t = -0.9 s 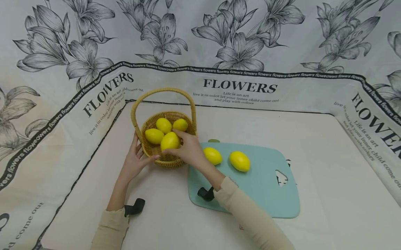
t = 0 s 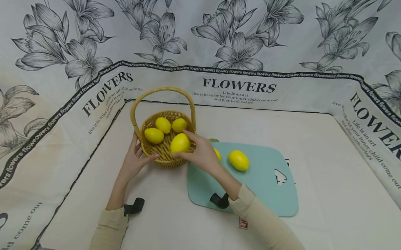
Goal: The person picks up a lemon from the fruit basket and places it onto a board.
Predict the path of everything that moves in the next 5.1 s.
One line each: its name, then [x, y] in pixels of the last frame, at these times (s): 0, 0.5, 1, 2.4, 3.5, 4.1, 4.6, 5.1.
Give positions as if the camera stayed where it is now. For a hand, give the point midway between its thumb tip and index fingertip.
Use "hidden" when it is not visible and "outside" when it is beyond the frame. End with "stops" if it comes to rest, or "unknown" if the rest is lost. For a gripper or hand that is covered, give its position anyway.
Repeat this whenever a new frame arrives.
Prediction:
yellow lemon: [180, 144] [189, 145] [200, 146] [233, 148] [261, 152] [266, 158] [261, 161] [260, 161]
right hand: [185, 142] [193, 142] [204, 144] [237, 146] [265, 150] [270, 155] [266, 157] [266, 157]

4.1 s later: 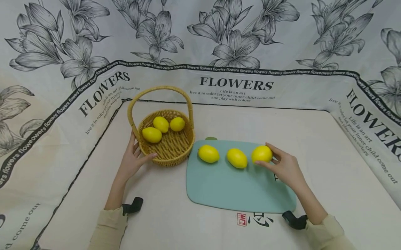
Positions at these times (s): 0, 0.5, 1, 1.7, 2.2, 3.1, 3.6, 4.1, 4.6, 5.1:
right hand: [267, 152] [263, 154] [263, 155] [266, 153] [262, 146] [232, 136] [212, 130] [194, 125] [185, 122] [179, 120]

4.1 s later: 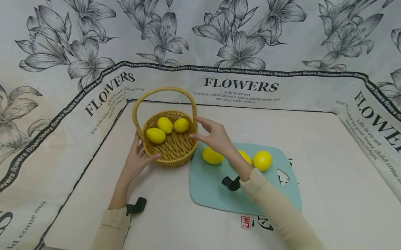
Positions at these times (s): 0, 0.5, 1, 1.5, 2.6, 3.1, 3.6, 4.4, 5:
right hand: [199, 126] [189, 123] [183, 121] [180, 120] [183, 123] [183, 123] [183, 123] [182, 124] [181, 126]

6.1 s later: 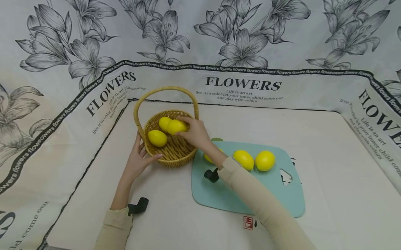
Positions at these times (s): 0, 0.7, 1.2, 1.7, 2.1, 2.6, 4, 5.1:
yellow lemon: [177, 127] [178, 130] [183, 132] [193, 137] [200, 142] [208, 150] [215, 175] [218, 173]
right hand: [183, 126] [184, 128] [189, 130] [199, 134] [208, 141] [215, 149] [222, 173] [228, 172]

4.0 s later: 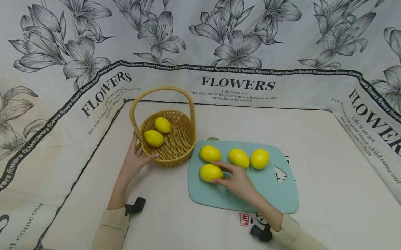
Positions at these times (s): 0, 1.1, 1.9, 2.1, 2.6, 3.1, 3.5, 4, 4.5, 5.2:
right hand: [218, 171] [224, 170] [228, 164] [227, 161] [217, 154] [208, 147] [199, 141] [191, 137] [181, 135] [171, 133]

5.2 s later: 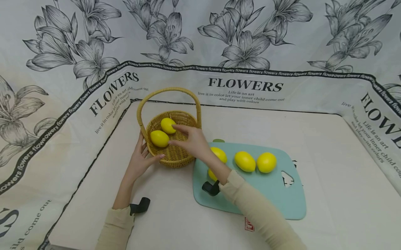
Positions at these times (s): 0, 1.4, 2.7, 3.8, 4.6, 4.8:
right hand: [177, 134] [168, 133] [164, 136] [165, 136] [169, 137] [170, 137]

